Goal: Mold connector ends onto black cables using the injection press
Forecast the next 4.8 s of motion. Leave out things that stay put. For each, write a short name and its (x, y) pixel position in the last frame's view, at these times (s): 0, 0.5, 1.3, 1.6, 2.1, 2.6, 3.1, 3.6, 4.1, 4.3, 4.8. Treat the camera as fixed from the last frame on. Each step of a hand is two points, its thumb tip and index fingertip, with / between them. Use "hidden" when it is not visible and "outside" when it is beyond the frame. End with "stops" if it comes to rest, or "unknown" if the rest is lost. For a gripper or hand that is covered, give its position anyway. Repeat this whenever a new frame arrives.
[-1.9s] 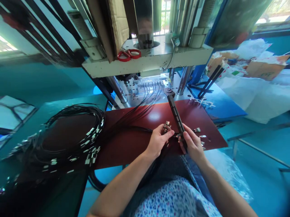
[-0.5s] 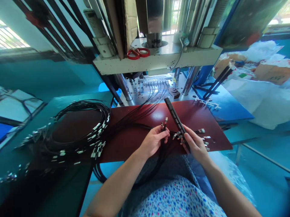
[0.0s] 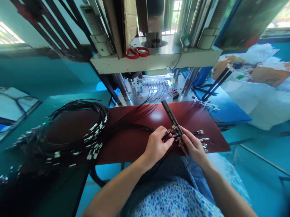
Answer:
slotted metal fixture bar: (174, 124) (174, 125) (177, 127) (179, 127) (177, 128) (174, 128) (177, 127) (175, 128) (176, 130) stops
bundle of black cables: (158, 165) (155, 160) (154, 162) (155, 158) (157, 158) (156, 160) (157, 161) (154, 161) (155, 163) (156, 163) (154, 161)
left hand: (174, 139)/(172, 140) (178, 131)/(172, 135) (165, 127)/(162, 131) (164, 115)/(164, 119) (168, 124)/(164, 125) (170, 126)/(167, 128) (167, 123)/(163, 125) (166, 122)/(164, 125) (155, 121)/(155, 121) (157, 122)/(158, 124) (159, 121)/(158, 125)
right hand: (182, 135)/(177, 126) (183, 135)/(176, 127) (182, 135)/(178, 127) (183, 134)/(179, 127) (182, 135)/(177, 127) (178, 136)/(175, 128) (182, 136)/(176, 128) (178, 137)/(174, 128) (179, 137)/(174, 130) stops

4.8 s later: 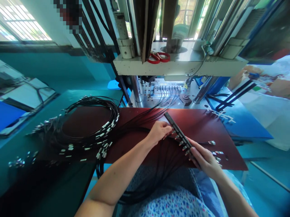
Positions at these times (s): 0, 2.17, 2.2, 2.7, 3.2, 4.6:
slotted metal fixture bar: (181, 138) (189, 147) stops
slotted metal fixture bar: (166, 84) hidden hidden (171, 96) (196, 104) (198, 124)
bundle of black cables: (136, 121) (165, 112) (166, 112) (179, 127) (181, 144) hidden
left hand: (171, 128)/(170, 132) (175, 110)/(170, 104) (175, 108)/(172, 104) (186, 113)/(190, 117) (195, 137)/(194, 148) unknown

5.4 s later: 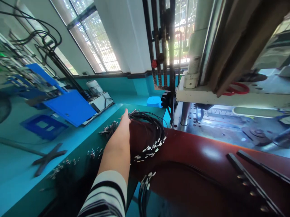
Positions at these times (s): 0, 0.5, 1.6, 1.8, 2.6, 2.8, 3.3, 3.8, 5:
slotted metal fixture bar: (251, 184) (251, 184) (232, 122) hidden hidden hidden hidden hidden hidden
bundle of black cables: hidden outside (267, 199) (248, 173) (238, 169) (235, 167) (234, 167) (239, 165) (233, 168)

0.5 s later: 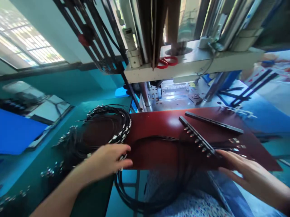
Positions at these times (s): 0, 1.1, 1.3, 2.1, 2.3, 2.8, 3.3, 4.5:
slotted metal fixture bar: (198, 136) (181, 92) hidden hidden hidden hidden hidden hidden
bundle of black cables: (182, 178) (195, 134) (187, 124) (186, 124) (185, 124) (185, 124) (185, 121) (184, 125)
left hand: (130, 153)/(129, 149) (198, 118)/(201, 120) (191, 107)/(192, 108) (173, 93)/(175, 94) (173, 92)/(175, 93) (175, 93)/(175, 95) (181, 94)/(181, 92) (183, 94)/(182, 87)

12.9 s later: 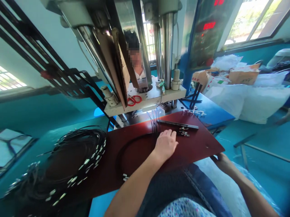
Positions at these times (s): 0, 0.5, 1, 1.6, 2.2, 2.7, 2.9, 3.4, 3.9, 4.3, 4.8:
slotted metal fixture bar: (178, 124) (178, 124) (178, 124) (177, 124) (186, 120) (181, 121) (183, 121) (184, 121) (184, 121) (184, 120) (182, 120)
left hand: (177, 145)/(176, 137) (181, 141)/(179, 139) (190, 128)/(187, 133) (184, 124)/(179, 126) (187, 132)/(182, 134) (184, 135)/(183, 138) (183, 132)/(181, 131) (182, 131)/(179, 135) (183, 130)/(181, 133) stops
right hand: (210, 154)/(207, 151) (224, 144)/(219, 136) (191, 118)/(182, 113) (187, 125)/(183, 121) (190, 125)/(186, 130) (185, 126)/(183, 132) (186, 126)/(185, 133) (187, 126)/(184, 132) (187, 126)/(185, 132) (187, 125)/(184, 131) (184, 126)/(181, 130)

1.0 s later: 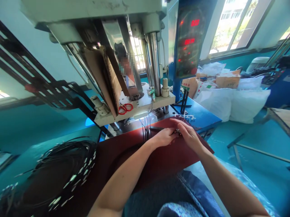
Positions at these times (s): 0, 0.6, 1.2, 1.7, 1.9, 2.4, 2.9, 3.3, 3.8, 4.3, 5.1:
slotted metal fixture bar: (165, 129) (169, 129) (176, 125) (171, 127) (174, 126) stops
left hand: (179, 133)/(177, 138) (174, 130)/(170, 131) (177, 137)/(173, 140) (175, 140)/(175, 144) (173, 137)/(172, 136) (172, 136)/(171, 141) (174, 135)/(172, 139) (174, 134)/(172, 137) (173, 134)/(172, 138) (174, 132)/(173, 136) (167, 122)/(167, 124)
right hand: (178, 123)/(170, 119) (178, 130)/(174, 126) (179, 129)/(177, 135) (175, 131)/(174, 138) (176, 131)/(176, 138) (177, 131)/(175, 137) (177, 131)/(175, 137) (176, 130)/(175, 136) (174, 131)/(172, 136) (176, 131)/(175, 137) (177, 131)/(177, 138)

